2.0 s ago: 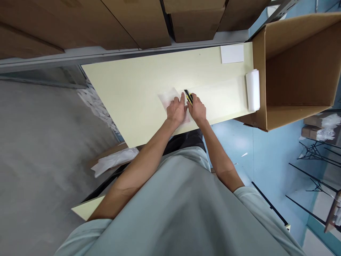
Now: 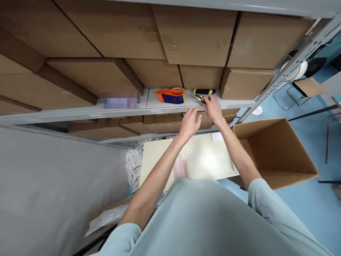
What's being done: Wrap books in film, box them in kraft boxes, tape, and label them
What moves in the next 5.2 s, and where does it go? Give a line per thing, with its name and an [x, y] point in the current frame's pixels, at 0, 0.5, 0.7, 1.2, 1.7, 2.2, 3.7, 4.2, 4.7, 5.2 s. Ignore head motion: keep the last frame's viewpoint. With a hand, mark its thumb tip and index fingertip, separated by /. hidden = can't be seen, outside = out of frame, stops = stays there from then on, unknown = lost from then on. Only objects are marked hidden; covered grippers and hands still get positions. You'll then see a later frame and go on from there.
small pink book in film: [183, 169] [183, 169] [183, 169] [182, 170] [179, 169] [165, 176] [162, 173] [156, 179] [162, 169] [151, 163]
left hand: [200, 116]/[202, 110] [176, 155]/[176, 151] [170, 174]/[168, 170] [182, 174]/[182, 168] [180, 169]/[180, 168] [167, 170]/[164, 173] [165, 166]/[170, 165] [159, 165]/[162, 165] [140, 160]/[155, 164] [148, 166]/[148, 165]
right hand: [205, 105]/[202, 100] [202, 109]/[198, 106] [196, 140]/[193, 140] [191, 171]/[191, 168] [187, 183]/[184, 179] [188, 176]/[188, 174] [174, 164]/[172, 165] [176, 181]/[165, 165] [168, 175]/[167, 178] [157, 169]/[158, 165]

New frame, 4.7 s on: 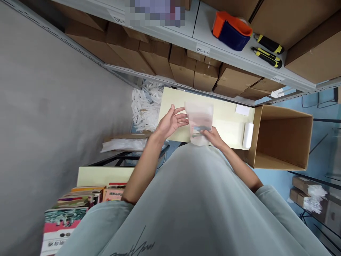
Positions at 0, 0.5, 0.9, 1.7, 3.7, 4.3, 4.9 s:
small pink book in film: [200, 123] [182, 113] [173, 105] stops
small kraft box with white label: hidden hidden hidden hidden outside outside [195, 129]
left hand: [178, 105]/[187, 114] [176, 114]/[173, 113] [166, 104]/[167, 103] [158, 124]/[159, 123] outside outside [172, 132]/[169, 130]
right hand: [200, 130]/[197, 132] [183, 119]/[183, 116] [178, 108]/[180, 101] [190, 120]/[189, 116] outside [92, 245]/[97, 221] [218, 133]/[218, 132]

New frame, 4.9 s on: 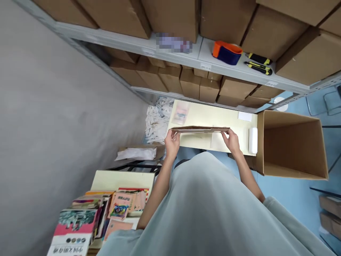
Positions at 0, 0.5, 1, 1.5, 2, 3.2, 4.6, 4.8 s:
small kraft box with white label: [200, 129] [216, 127] [214, 126] [220, 121] [219, 119] [213, 127] [216, 118] [216, 118]
left hand: [180, 132]/[177, 131] [198, 129]/[200, 124] [200, 128]/[200, 126] [197, 126]/[196, 126] [210, 133]/[207, 128] [201, 133]/[201, 131] [221, 58]/[224, 61] [221, 60]/[225, 61]
right hand: [221, 132]/[222, 133] [228, 135]/[228, 132] [224, 135]/[225, 138] [230, 135]/[229, 137] [220, 135]/[221, 131] [221, 136]/[219, 135] [229, 56]/[228, 48] [228, 60]/[229, 51]

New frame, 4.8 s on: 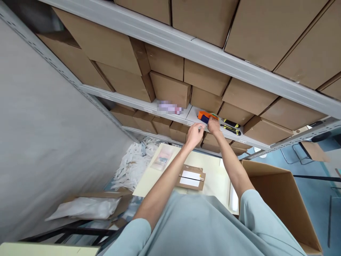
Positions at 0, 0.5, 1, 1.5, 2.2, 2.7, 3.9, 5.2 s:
orange and blue tape dispenser: [206, 117] [200, 149] [195, 171] [194, 184] [197, 189] [194, 192] [196, 180] [220, 184]
left hand: [202, 127]/[205, 127] [192, 161]/[192, 159] [178, 175]/[180, 165] [180, 185]/[186, 181] [182, 190]/[184, 190] [179, 192]/[180, 195] [177, 176]/[175, 178] [183, 178]/[179, 178]
right hand: [209, 124]/[210, 118] [195, 158]/[195, 152] [186, 183]/[187, 176] [196, 192]/[194, 192] [197, 199]/[196, 199] [195, 204]/[196, 203] [191, 184]/[201, 185] [216, 186]/[225, 191]

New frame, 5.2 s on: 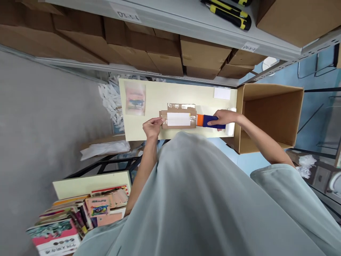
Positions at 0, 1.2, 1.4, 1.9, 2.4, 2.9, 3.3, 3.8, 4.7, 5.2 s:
orange and blue tape dispenser: [210, 122] [211, 120] [211, 120] outside outside outside stops
left hand: [165, 118]/[161, 119] [165, 118]/[162, 119] [164, 117]/[162, 114] [177, 51]/[177, 9] [151, 93]/[151, 81] [172, 119]/[165, 114] [169, 115]/[168, 118] [161, 122]/[160, 119] [173, 124]/[166, 111] [170, 118]/[174, 120]

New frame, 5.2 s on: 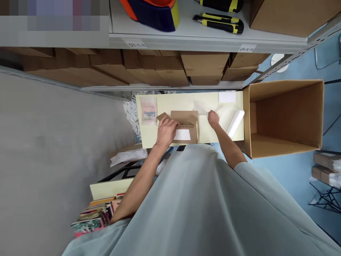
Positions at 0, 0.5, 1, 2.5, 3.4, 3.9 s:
small kraft box with white label: [182, 127] [178, 118] [181, 126] [180, 131] stops
left hand: [177, 125]/[181, 127] [181, 130]/[186, 130] [165, 129]/[160, 123] [192, 116]/[195, 111] [185, 117]/[190, 107] [185, 116]/[191, 108]
right hand: [209, 113]/[209, 114] [202, 112]/[201, 111] [198, 124]/[199, 119] [193, 117]/[193, 116] [192, 109]/[192, 110] [210, 107]/[210, 108]

